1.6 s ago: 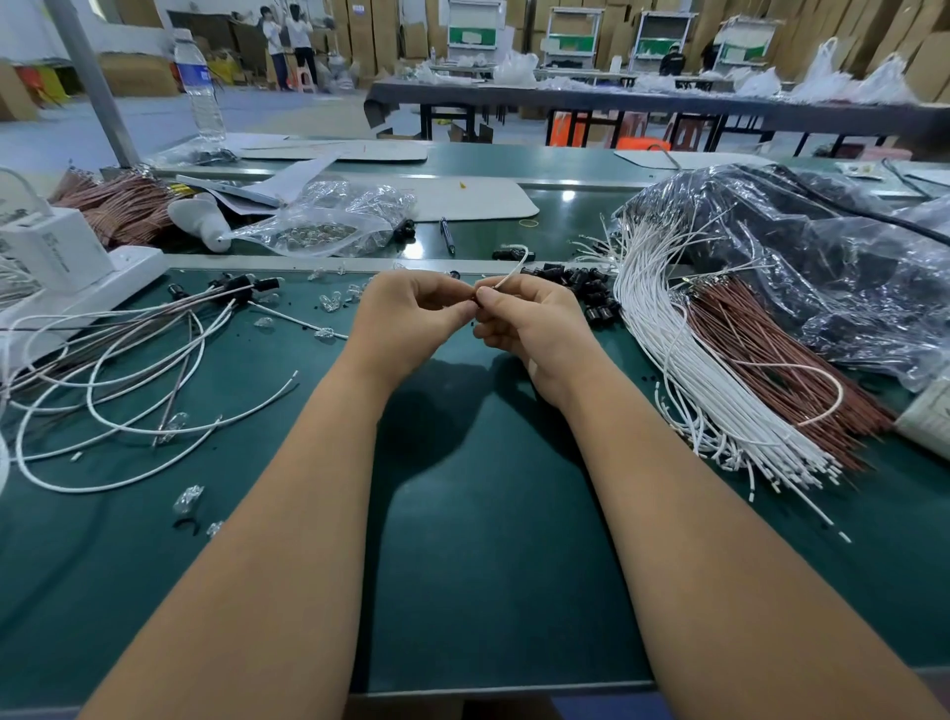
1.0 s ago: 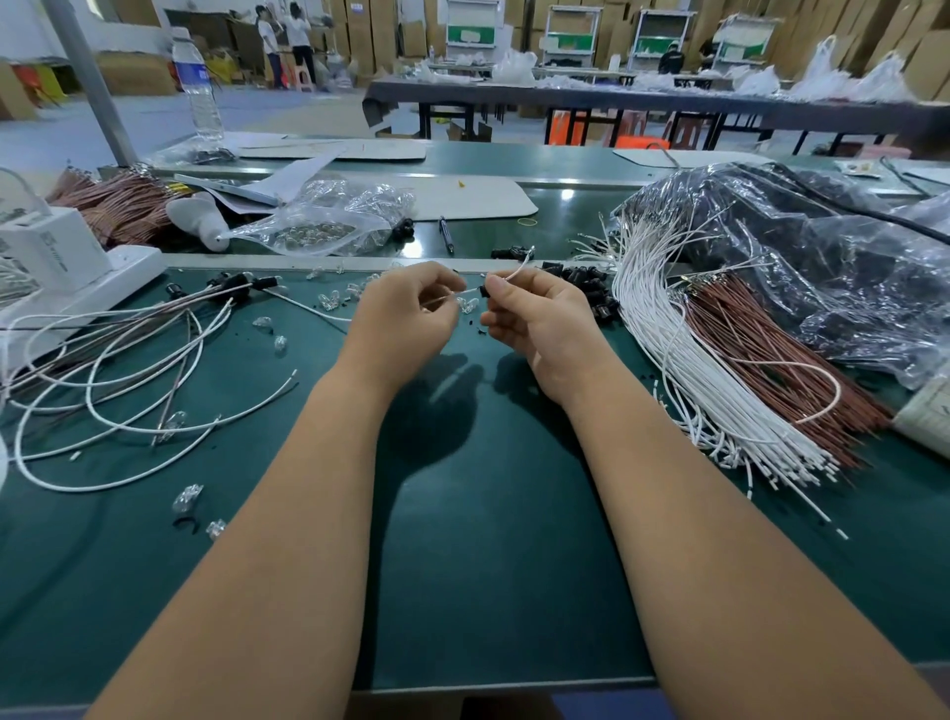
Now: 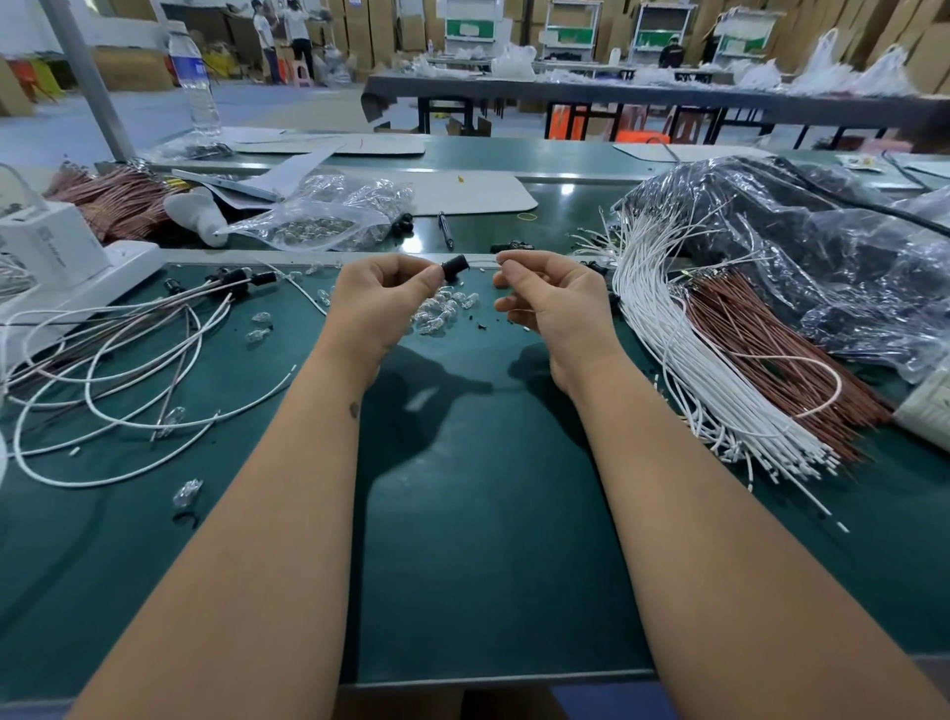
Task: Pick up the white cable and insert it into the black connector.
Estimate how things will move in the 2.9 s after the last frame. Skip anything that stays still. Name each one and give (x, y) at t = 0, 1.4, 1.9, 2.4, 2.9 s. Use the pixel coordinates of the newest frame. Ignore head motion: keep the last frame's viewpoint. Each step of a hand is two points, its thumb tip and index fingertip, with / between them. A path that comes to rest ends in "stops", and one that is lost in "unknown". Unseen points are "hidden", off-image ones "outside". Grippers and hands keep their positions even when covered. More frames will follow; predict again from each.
black cylindrical connector: (454, 267) (461, 300) (460, 302) (468, 294) (473, 293)
white cable: (324, 313) (317, 345) stops
left hand: (441, 268)/(444, 274) (438, 291)/(441, 294) (442, 299)/(446, 306) (450, 294)/(452, 294) (454, 293)/(458, 300)
right hand: (503, 268)/(497, 260) (506, 291)/(483, 286) (488, 306)/(480, 300) (493, 287)/(491, 294) (492, 292)/(490, 296)

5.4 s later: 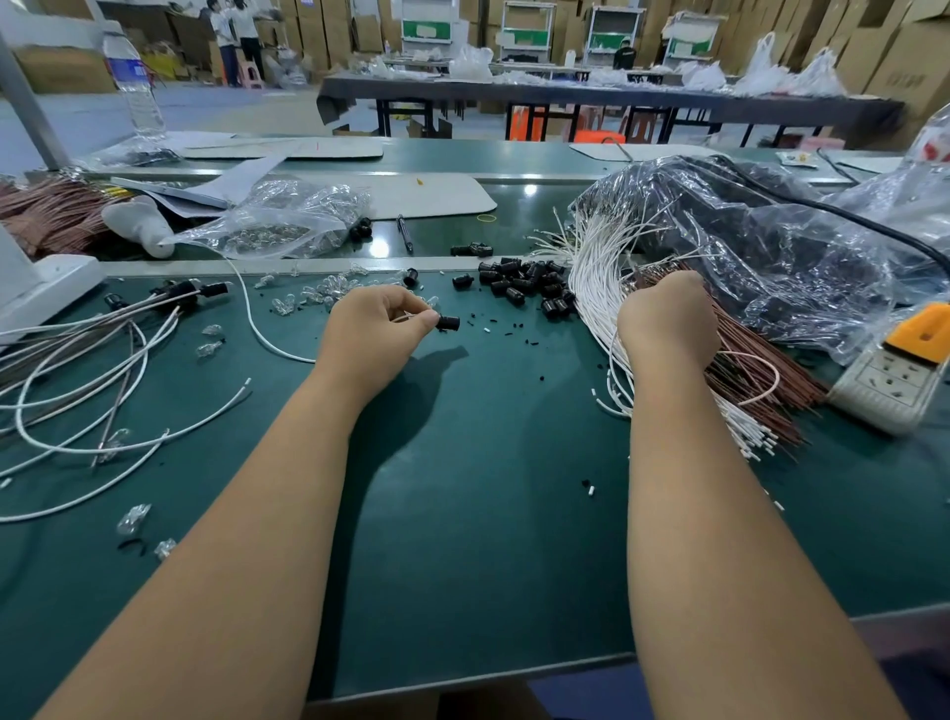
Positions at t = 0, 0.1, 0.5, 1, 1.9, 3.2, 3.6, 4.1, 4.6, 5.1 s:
black cylindrical connector: (447, 324) (447, 323) (429, 298) (403, 265) (424, 287) (423, 278) (422, 278) (429, 283) (433, 281) (440, 287)
brown cable: hidden hidden (617, 278) (584, 246) (536, 251) (577, 253) (573, 244) (573, 245) (575, 263) (557, 255)
left hand: (435, 310)/(434, 321) (435, 310)/(434, 320) (412, 285)/(414, 304) (385, 258)/(391, 271) (408, 279)/(411, 291) (403, 271)/(411, 287) (404, 271)/(409, 282) (411, 275)/(415, 286) (413, 272)/(420, 289) (425, 280)/(434, 286)

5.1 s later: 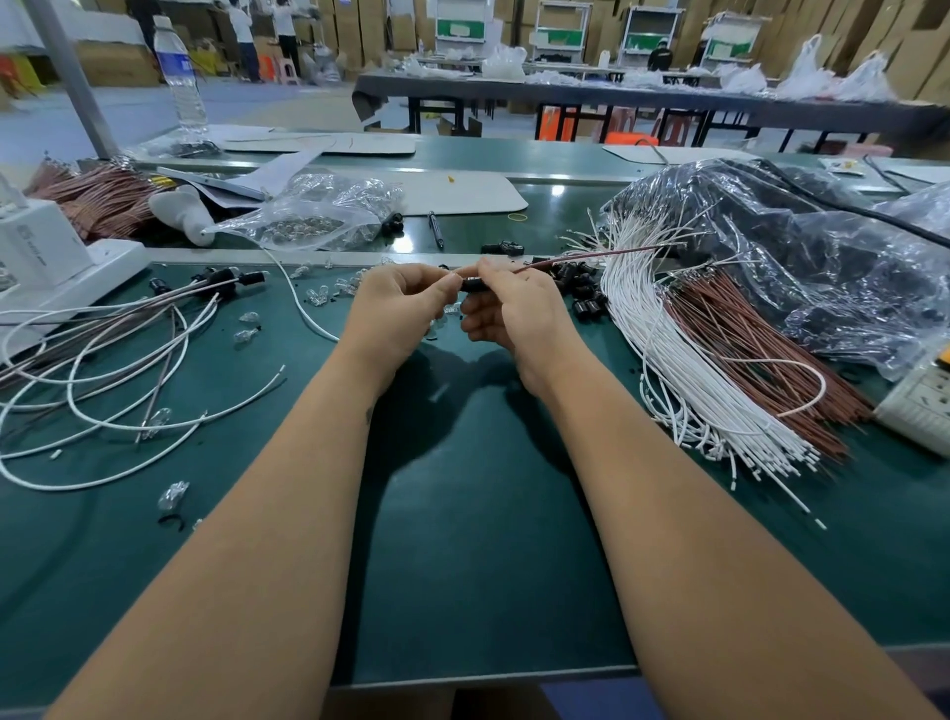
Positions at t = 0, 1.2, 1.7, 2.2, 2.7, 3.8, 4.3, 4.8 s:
white cable: (319, 330) (316, 331) (305, 344) (309, 344) stops
brown cable: (594, 255) (320, 345) (320, 350) (321, 350) (318, 354) stops
left hand: (458, 277)/(467, 283) (441, 284)/(452, 281) (429, 288)/(449, 300) (464, 288)/(448, 312) (454, 294)/(452, 316) (456, 294)/(462, 315) (459, 290)/(465, 318) (460, 290)/(471, 311)
right hand: (481, 261)/(455, 284) (478, 271)/(477, 281) (500, 257)/(498, 282) (502, 269)/(496, 283) (496, 287)/(496, 278) (499, 268)/(498, 274) stops

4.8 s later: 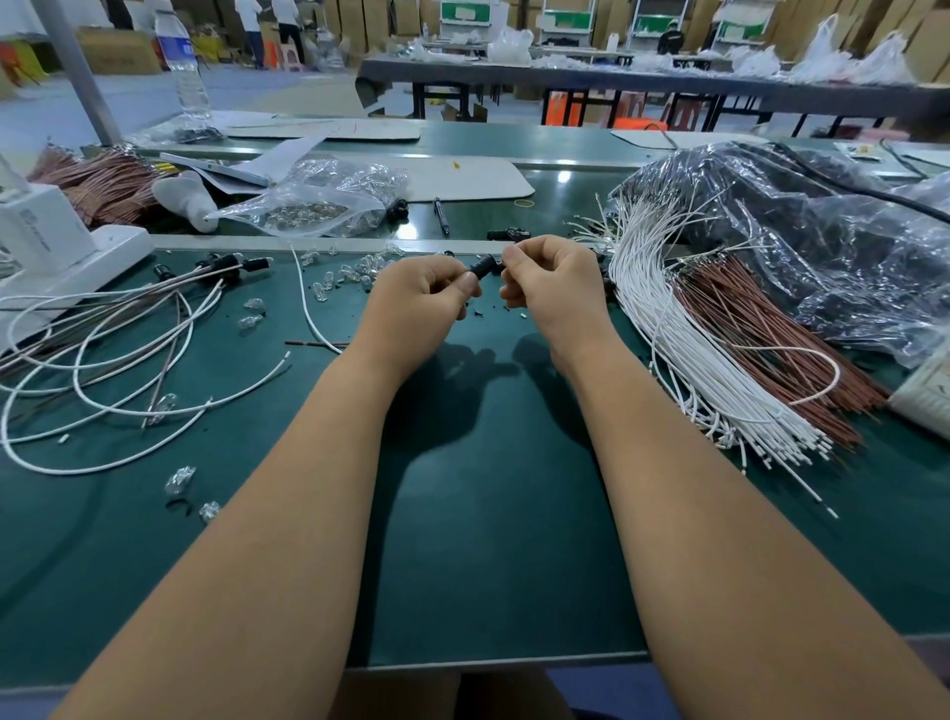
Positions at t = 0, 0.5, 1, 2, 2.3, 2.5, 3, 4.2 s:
black cylindrical connector: (484, 267) (483, 268) (474, 270) (451, 251) (387, 229) (416, 239) (457, 261) (478, 277)
white cable: (318, 334) (321, 332) (321, 332) (309, 332) (272, 344) (276, 347) (285, 345) (292, 341)
brown cable: (327, 344) (322, 346) (318, 346) (306, 350) (274, 367) (276, 371) (287, 366) (297, 358)
left hand: (466, 275)/(476, 297) (465, 278)/(480, 301) (468, 271)/(480, 296) (432, 269)/(456, 280) (376, 254)/(399, 258) (408, 247)/(425, 269) (443, 264)/(451, 295) (465, 279)/(469, 307)
right hand: (507, 249)/(503, 262) (502, 255)/(496, 268) (481, 260)/(488, 280) (488, 258)/(481, 263) (454, 314)/(441, 281) (465, 311)/(451, 298) (499, 270)/(483, 273) (497, 259)/(495, 285)

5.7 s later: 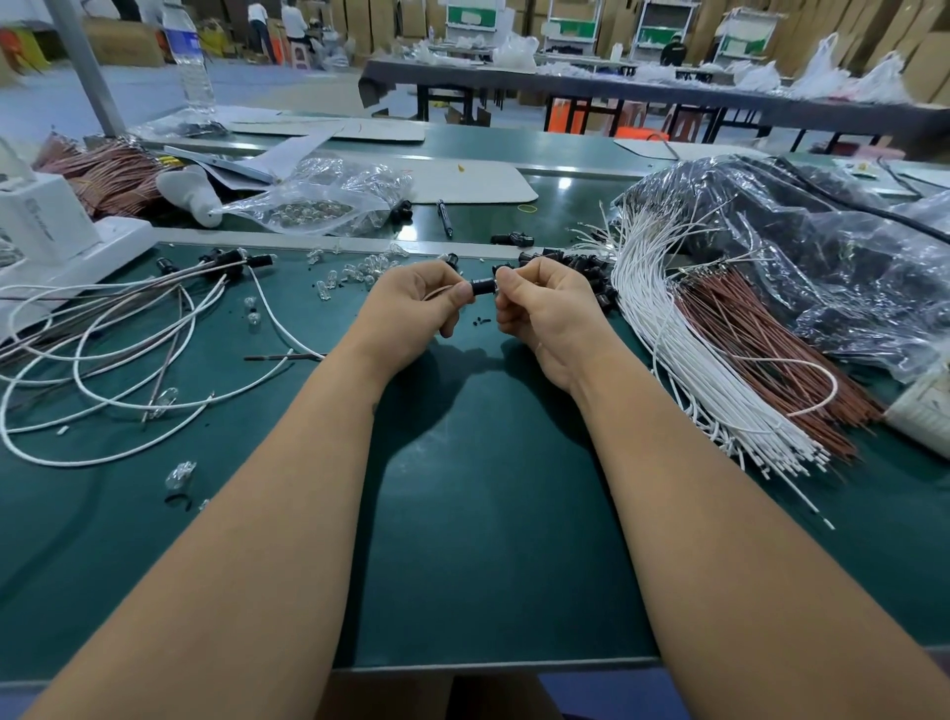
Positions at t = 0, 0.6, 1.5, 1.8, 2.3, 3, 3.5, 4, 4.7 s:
black cylindrical connector: (482, 286) (485, 284) (474, 267) (463, 274) (473, 287) (460, 273) (465, 285) (465, 281) (474, 269)
white cable: (292, 338) (297, 338) (293, 334) (295, 324) (302, 325) (285, 338) (292, 331) (294, 325) (304, 313)
left hand: (466, 287)/(466, 305) (469, 283)/(472, 303) (448, 283)/(475, 287) (463, 278)/(472, 284) (476, 285)/(493, 296) (433, 287)/(452, 278) (459, 288)/(464, 289) (458, 284)/(463, 280) (465, 272)/(466, 273)
right hand: (496, 275)/(506, 289) (497, 270)/(508, 287) (539, 268)/(531, 271) (523, 268)/(516, 276) (515, 269)/(511, 274) (453, 278)/(462, 275) (468, 280)/(466, 284) (468, 280)/(469, 280) (473, 271)/(480, 270)

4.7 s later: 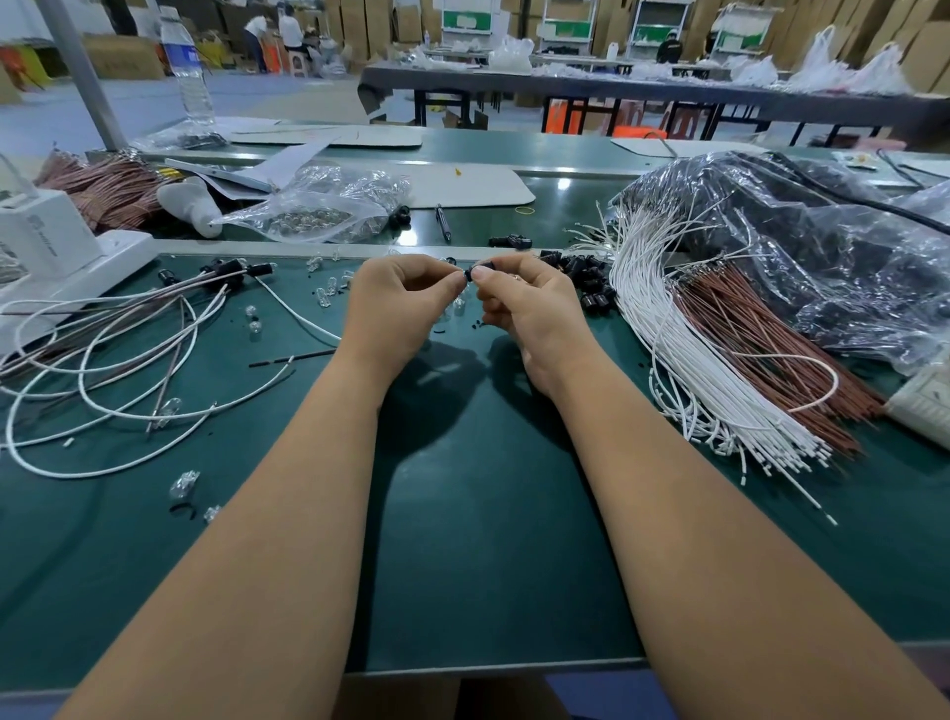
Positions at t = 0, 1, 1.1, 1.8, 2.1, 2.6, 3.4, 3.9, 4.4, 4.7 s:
black cylindrical connector: (472, 273) (460, 266) (465, 271) (473, 274) (474, 278) (473, 284) (497, 258) (459, 263) stops
white cable: (304, 321) (301, 327) (300, 325) (317, 319) (317, 324) (317, 327) (325, 330) (301, 345) stops
brown cable: (303, 356) (292, 357) (293, 355) (296, 353) (298, 351) (298, 352) (311, 374) (348, 299) hidden hidden
small clear plastic insert: hidden (487, 261) (491, 262) (493, 270) hidden hidden (512, 259) (475, 260) stops
left hand: (463, 277)/(465, 278) (442, 272)/(451, 287) (445, 278)/(454, 292) (460, 283)/(461, 278) (462, 286)/(458, 292) (464, 297)/(463, 301) (477, 281)/(492, 271) (454, 270)/(469, 264) (451, 258)/(469, 256) (453, 260)/(472, 257)
right hand: (471, 275)/(478, 274) (499, 267)/(495, 258) (499, 261)/(499, 254) (499, 263)/(498, 267) (489, 270)/(489, 274) (487, 273)/(482, 279) (489, 267)/(502, 251) (482, 276)/(478, 253) stops

